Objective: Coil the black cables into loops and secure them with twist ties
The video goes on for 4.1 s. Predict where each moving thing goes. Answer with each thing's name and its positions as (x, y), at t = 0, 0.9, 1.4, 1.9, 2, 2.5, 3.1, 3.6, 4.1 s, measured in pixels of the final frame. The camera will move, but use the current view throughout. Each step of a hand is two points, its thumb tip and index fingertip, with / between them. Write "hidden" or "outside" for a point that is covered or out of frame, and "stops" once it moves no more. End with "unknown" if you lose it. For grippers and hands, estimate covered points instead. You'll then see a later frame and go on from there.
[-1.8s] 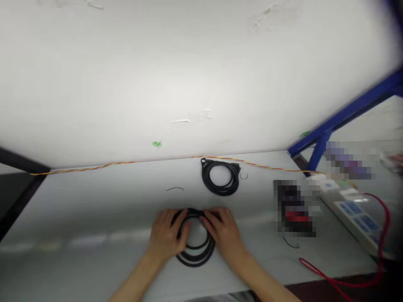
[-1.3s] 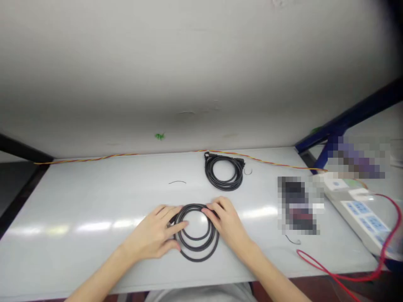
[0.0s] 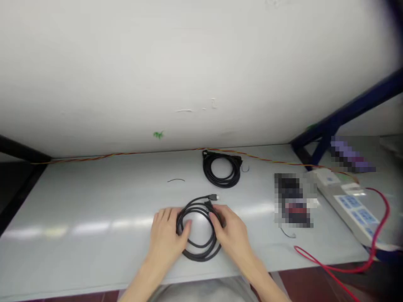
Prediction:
black HDMI cable: (199, 229) (184, 224) (186, 227) (190, 222) (191, 221) (187, 220) (194, 229) (191, 226) (189, 218)
left hand: (187, 221)/(183, 209) (175, 206)/(166, 214) (175, 209)/(163, 227) (164, 199)/(171, 205) (166, 200)/(171, 203) (164, 201)/(163, 216) (152, 197)/(150, 207) (187, 261)/(187, 230) (168, 237)/(171, 212)
right hand: (212, 214)/(210, 209) (206, 190)/(205, 186) (201, 203)/(192, 213) (207, 192)/(204, 208) (205, 195)/(199, 201) (187, 203)/(184, 188) (172, 224)/(171, 219) (195, 199)/(185, 194) unknown

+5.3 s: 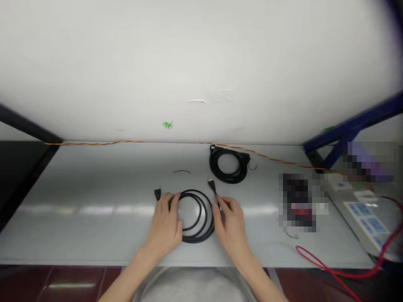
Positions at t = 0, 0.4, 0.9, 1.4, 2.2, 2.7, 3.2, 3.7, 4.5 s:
black HDMI cable: (193, 216) (192, 221) (193, 223) (193, 209) (186, 207) (193, 204) stops
left hand: (176, 219)/(180, 195) (186, 214)/(183, 201) (181, 207)/(186, 199) (164, 215)/(170, 207) (193, 234)/(194, 233) (204, 231)/(212, 222) (176, 224)/(177, 208) (178, 216)/(183, 203) (169, 195)/(176, 187)
right hand: (217, 208)/(214, 196) (203, 211)/(200, 198) (215, 206)/(210, 196) (199, 227)/(195, 218) (209, 228)/(198, 224) (214, 210)/(216, 199) (210, 206)/(213, 196) (206, 216)/(212, 224) (220, 199)/(221, 200)

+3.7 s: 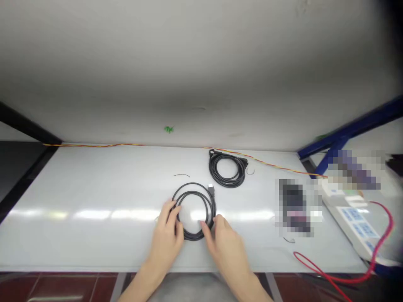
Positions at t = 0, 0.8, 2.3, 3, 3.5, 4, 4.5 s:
left hand: (178, 220)/(183, 206) (170, 198)/(176, 191) (187, 237)/(194, 219) (186, 228)/(187, 229) (181, 226)/(185, 226) (181, 225)/(185, 226) (176, 225)/(184, 226)
right hand: (206, 220)/(212, 228) (220, 203)/(220, 204) (186, 235)/(186, 229) (219, 231)/(211, 225) (233, 233)/(218, 232) (273, 225)/(255, 218) (216, 219)/(210, 210)

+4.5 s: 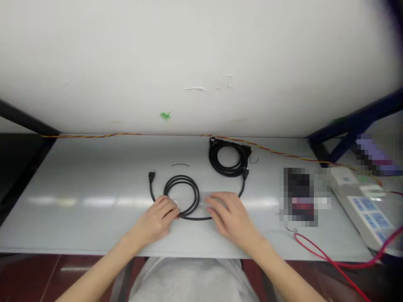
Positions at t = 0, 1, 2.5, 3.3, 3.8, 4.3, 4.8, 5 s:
black HDMI cable: (184, 198) (187, 212) (192, 222) (191, 224) (191, 222) (194, 218) (197, 215) (197, 215)
left hand: (173, 213)/(182, 215) (178, 213)/(186, 194) (174, 223)/(197, 205) (175, 221)/(191, 204) (174, 220)/(190, 205) (176, 217)/(191, 201) (183, 203)/(199, 192) (186, 200)/(197, 192)
right hand: (214, 208)/(208, 199) (193, 234)/(182, 226) (196, 196)/(190, 196) (178, 189)/(171, 192) (201, 194)/(188, 192) (214, 203)/(205, 194) (206, 205)/(206, 194) (208, 203)/(206, 198)

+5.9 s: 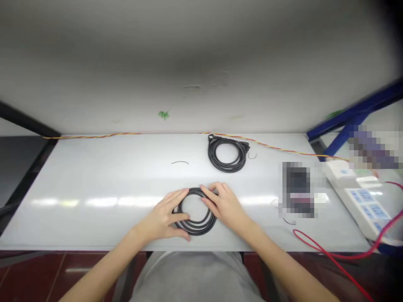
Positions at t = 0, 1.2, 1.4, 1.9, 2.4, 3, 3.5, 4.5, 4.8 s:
black HDMI cable: (196, 211) (195, 214) (196, 214) (197, 213) (190, 211) (192, 208) (194, 208) (193, 216) (193, 219)
black twist tie: (289, 222) (289, 222) (289, 222) (289, 222) (289, 222) (289, 222) (293, 210) (190, 179) (189, 184)
left hand: (188, 241)/(191, 220) (187, 203)/(184, 195) (194, 195)/(196, 191) (189, 196)/(196, 191) (192, 184)/(190, 197) (187, 189)/(187, 195) (187, 189)/(187, 193) (186, 194)/(189, 194) (188, 197)/(193, 194)
right hand: (203, 200)/(199, 186) (203, 197)/(198, 188) (203, 197)/(199, 188) (201, 195)/(201, 194) (195, 191)/(197, 192) (212, 187)/(206, 178) (276, 208)/(282, 209) (199, 183)/(206, 192) (196, 186)/(199, 193)

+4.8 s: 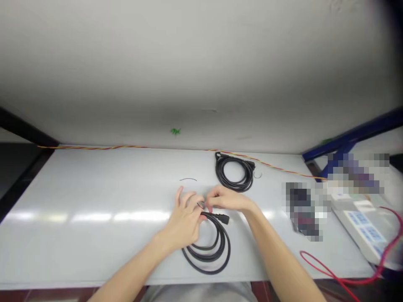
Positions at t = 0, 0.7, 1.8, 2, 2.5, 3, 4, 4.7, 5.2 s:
black HDMI cable: (206, 242) (204, 251) (202, 236) (203, 237) (204, 236) (203, 236) (202, 235) (202, 236) (204, 238)
black twist tie: (202, 204) (199, 182) (206, 219) (208, 221) (208, 218) (209, 223) (212, 226) (215, 213) (214, 208)
left hand: (199, 217)/(204, 214) (203, 223)/(203, 223) (201, 211)/(206, 208) (200, 212)/(206, 212) (196, 213)/(206, 214) (199, 210)/(207, 212) (209, 221)/(213, 209) (205, 220)/(214, 210) (205, 216)/(211, 212)
right hand: (209, 205)/(212, 213) (209, 180)/(210, 185) (213, 206)/(214, 208) (212, 205)/(213, 207) (211, 224)/(207, 216) (215, 226)/(208, 217) (216, 228)/(211, 213) (225, 221)/(217, 221) (219, 203)/(215, 203)

